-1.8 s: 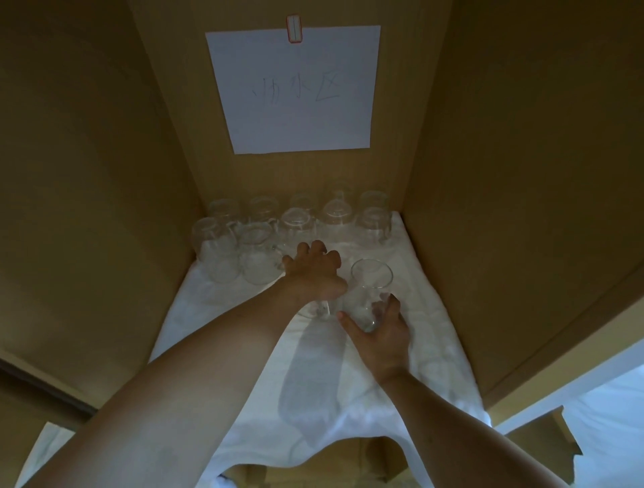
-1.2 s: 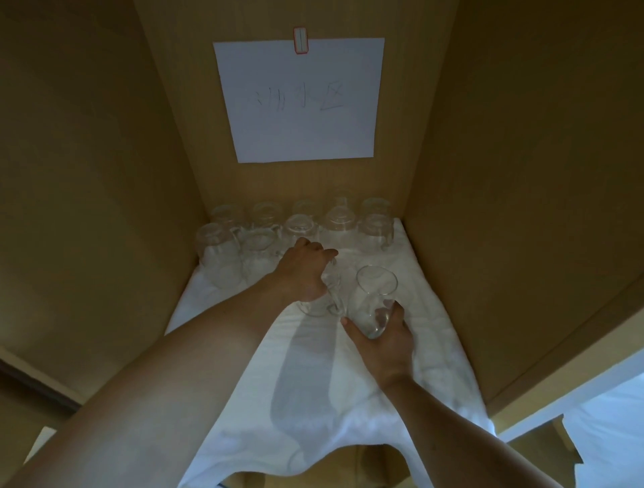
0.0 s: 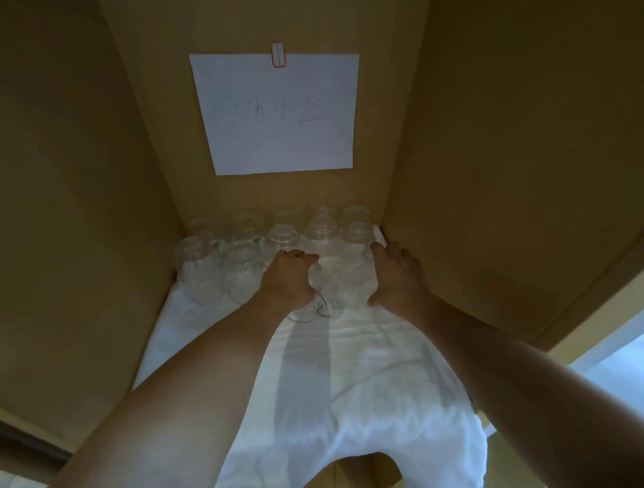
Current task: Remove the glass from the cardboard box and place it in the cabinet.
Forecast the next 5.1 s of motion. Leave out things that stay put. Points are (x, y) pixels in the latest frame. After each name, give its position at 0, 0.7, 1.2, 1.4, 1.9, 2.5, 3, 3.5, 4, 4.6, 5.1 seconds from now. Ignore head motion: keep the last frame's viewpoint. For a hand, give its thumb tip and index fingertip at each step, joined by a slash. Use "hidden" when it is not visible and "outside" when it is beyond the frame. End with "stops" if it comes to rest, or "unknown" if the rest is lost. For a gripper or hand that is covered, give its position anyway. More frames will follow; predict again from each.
clear glass mug: (378, 282) (346, 283) (352, 272) (351, 273) (351, 273) (351, 273) (351, 273) (351, 273) (351, 273) hidden hidden
left hand: (314, 290)/(315, 250) (324, 284)/(316, 251) (329, 283)/(313, 250) (327, 286)/(312, 252) (332, 314)/(309, 268) (271, 446)/(239, 382) outside/(53, 484) outside outside outside (19, 451)/(17, 424)
right hand: (369, 306)/(373, 252) (354, 287)/(337, 237) (343, 299)/(357, 241) (339, 305)/(357, 250) (344, 348)/(357, 290) (299, 444)/(309, 363) outside/(143, 427) outside outside outside/(21, 466) (44, 466)/(85, 430)

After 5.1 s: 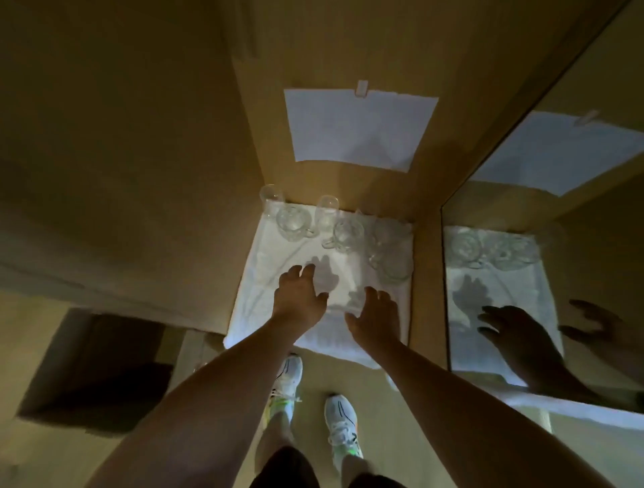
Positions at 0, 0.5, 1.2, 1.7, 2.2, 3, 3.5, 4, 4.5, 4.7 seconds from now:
dimpled glass mug with handle: (347, 233) (347, 233) (347, 233) (338, 245) (328, 258) (280, 202) (137, 169) outside hidden hidden
dimpled glass mug with handle: (394, 264) (394, 264) (394, 264) (402, 271) (375, 279) (357, 215) (362, 198) hidden hidden hidden
left hand: (326, 292)/(309, 263) (338, 269)/(324, 245) (342, 253)/(330, 239) (337, 259)/(329, 265) (320, 265)/(314, 274) (267, 200)/(259, 223) (30, 150)/(51, 203) unknown
right hand: (346, 310)/(367, 288) (356, 283)/(380, 280) (365, 256)/(368, 261) (374, 266)/(371, 276) (356, 288)/(362, 294) (344, 235)/(358, 227) (344, 216)/(370, 256) unknown

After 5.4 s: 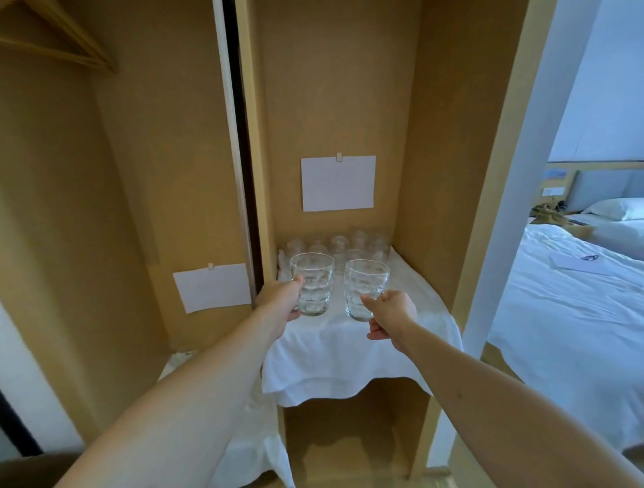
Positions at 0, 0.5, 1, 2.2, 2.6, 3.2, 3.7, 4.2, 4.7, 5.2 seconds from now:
dimpled glass mug with handle: (365, 290) (364, 287) (351, 282) (343, 284) (344, 282) (349, 281) (349, 282) (347, 282) (340, 285) (335, 282)
left hand: (301, 274)/(296, 286) (311, 278)/(308, 289) (307, 278)/(306, 288) (311, 298)/(300, 299) (328, 296)/(315, 289) (319, 285)/(296, 274) (305, 283)/(306, 272) (308, 285)/(308, 268) (307, 286)/(305, 263) (308, 285)/(306, 262)
right hand: (363, 296)/(372, 306) (363, 292)/(370, 302) (351, 289)/(358, 296) (363, 282)/(357, 289) (346, 299)/(341, 282) (348, 296)/(345, 284) (347, 297)/(346, 284) (345, 298)/(346, 285) (351, 294)/(340, 269) (341, 285)/(323, 273)

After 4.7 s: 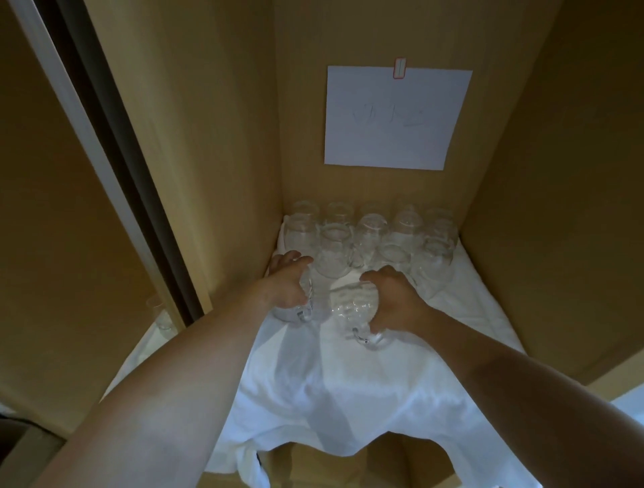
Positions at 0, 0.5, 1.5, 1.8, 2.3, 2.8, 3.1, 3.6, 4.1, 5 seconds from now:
dimpled glass mug with handle: (294, 295) (294, 290) (301, 277) stops
dimpled glass mug with handle: (357, 308) (350, 298) (349, 282) (348, 280) (346, 277) stops
left hand: (303, 299)/(308, 256) (306, 296)/(310, 254) (323, 271)/(309, 240) (324, 271)/(307, 239) (324, 273)/(307, 241) (323, 268)/(303, 234) (327, 282)/(306, 241) (327, 328)/(305, 279) (260, 405)/(241, 349) outside
right hand: (371, 332)/(362, 278) (359, 306)/(334, 278) (346, 293)/(338, 246) (344, 292)/(337, 244) (342, 291)/(335, 243) (338, 287)/(338, 237) (337, 296)/(338, 245) (332, 332)/(332, 276) (286, 398)/(291, 329) outside

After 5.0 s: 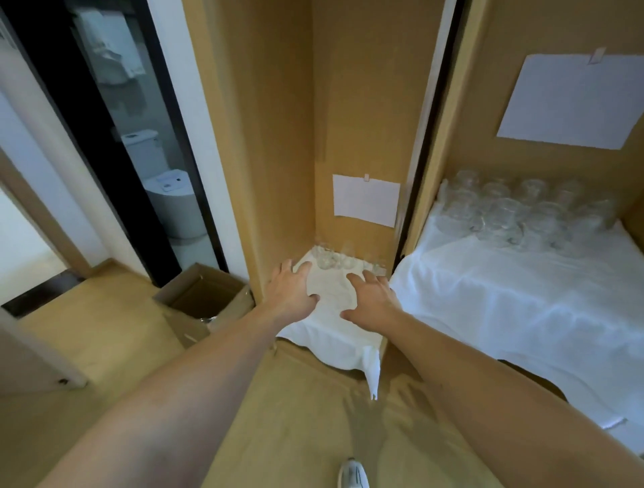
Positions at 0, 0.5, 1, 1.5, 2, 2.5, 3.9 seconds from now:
patterned glass mug with handle: (326, 259) (326, 259) (326, 259) (326, 259) (326, 259) (326, 259) (328, 273)
left hand: (319, 292)/(309, 259) (311, 268)/(302, 248) (308, 257)/(299, 240) (298, 236)/(297, 222) (305, 239)/(304, 227) (314, 240)/(306, 236) (324, 241)/(312, 237)
right hand: (341, 312)/(349, 275) (327, 283)/(335, 257) (321, 265)/(330, 250) (309, 252)/(325, 239) (313, 254)/(330, 247) (322, 254)/(336, 251) (322, 276)/(327, 281)

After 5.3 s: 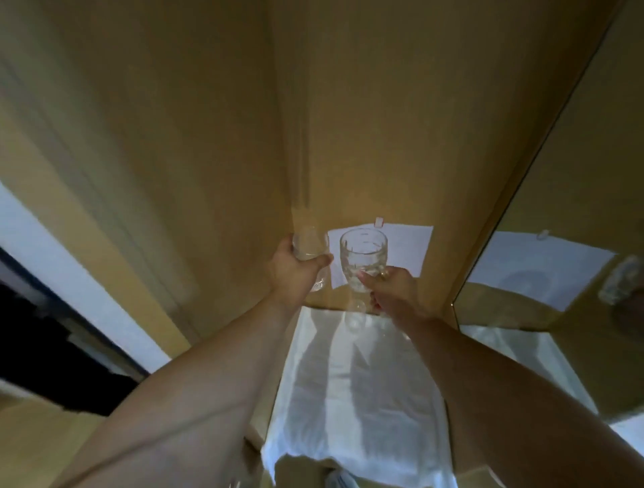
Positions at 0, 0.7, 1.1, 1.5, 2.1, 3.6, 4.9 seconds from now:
patterned glass mug with handle: (363, 259) (418, 177) (464, 250) (585, 339) outside outside outside
tall clear drinking glass: (312, 259) (260, 213) (282, 295) outside hidden outside outside
left hand: (330, 257)/(307, 244) (315, 130)/(241, 101) (315, 153)/(259, 151) unknown
right hand: (355, 271)/(366, 286) (403, 206)/(431, 238) (453, 288)/(495, 328) (607, 416)/(641, 445) unknown

